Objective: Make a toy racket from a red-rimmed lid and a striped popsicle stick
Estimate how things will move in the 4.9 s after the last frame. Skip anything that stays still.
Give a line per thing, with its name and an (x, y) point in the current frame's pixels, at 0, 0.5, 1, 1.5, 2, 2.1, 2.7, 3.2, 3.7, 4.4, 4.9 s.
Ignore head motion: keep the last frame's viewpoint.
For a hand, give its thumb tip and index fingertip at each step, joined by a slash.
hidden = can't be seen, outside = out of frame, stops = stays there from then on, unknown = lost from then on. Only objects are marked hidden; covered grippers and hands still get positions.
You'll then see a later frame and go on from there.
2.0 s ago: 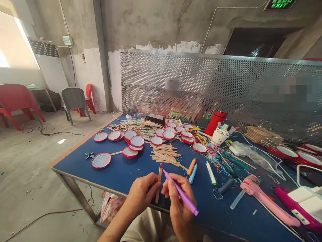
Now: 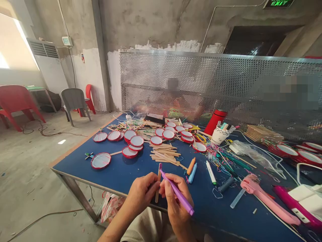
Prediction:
wooden popsicle stick: (158, 183) (159, 183) (158, 182) (158, 183) (158, 182) (158, 182) (158, 182) (157, 181) (156, 175) stops
purple marker: (177, 192) (178, 192) (178, 191) (177, 191) (176, 191) (178, 191) (178, 192) (175, 186) (206, 186) (206, 182) (206, 182)
light blue marker: (192, 173) (192, 173) (192, 173) (192, 173) (192, 173) (192, 173) (192, 173) (192, 173) (192, 173) (212, 173) (192, 181)
left hand: (158, 182)/(154, 190) (159, 182)/(153, 190) (158, 182)/(153, 190) (159, 181)/(153, 190) (158, 182)/(153, 190) (158, 182)/(153, 189) (158, 182)/(152, 190) (159, 179)/(156, 186) (159, 175)/(156, 181) (157, 177)/(153, 184) (156, 178)/(152, 183)
right hand: (168, 180)/(164, 177) (167, 181)/(164, 178) (169, 178)/(165, 177) (167, 180)/(163, 177) (168, 180)/(164, 178) (169, 178)/(165, 178) (169, 179)/(165, 177) (171, 179)/(168, 173) (214, 178)/(200, 169) (204, 169)/(199, 170) (186, 176)/(183, 174)

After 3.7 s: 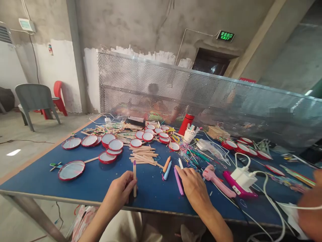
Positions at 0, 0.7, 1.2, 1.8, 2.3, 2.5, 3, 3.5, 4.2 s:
light blue marker: (168, 171) (181, 170) (166, 179) (145, 191) (145, 189) (146, 189) (147, 188) (149, 190) (150, 189)
right hand: (185, 174)/(174, 168) (176, 167)/(172, 169) (160, 175)/(159, 173) (140, 183)/(138, 182) (141, 182)/(138, 180) (141, 182)/(139, 180) (143, 184)/(140, 179) (145, 184)/(143, 177) (146, 182)/(144, 178)

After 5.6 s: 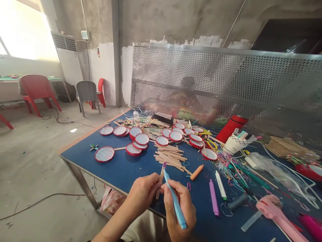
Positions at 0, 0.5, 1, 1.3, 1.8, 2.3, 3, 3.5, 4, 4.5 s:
light blue marker: (175, 198) (196, 192) (204, 195) stops
dark gray marker: (238, 201) (238, 201) (238, 201) (248, 187) (182, 202) (174, 199) (175, 199) stops
right hand: (168, 189)/(167, 183) (196, 185)/(189, 178) (246, 192)/(237, 195) (247, 184)/(239, 181) (177, 185)/(174, 186) (167, 187)/(165, 182) (169, 186)/(167, 182) stops

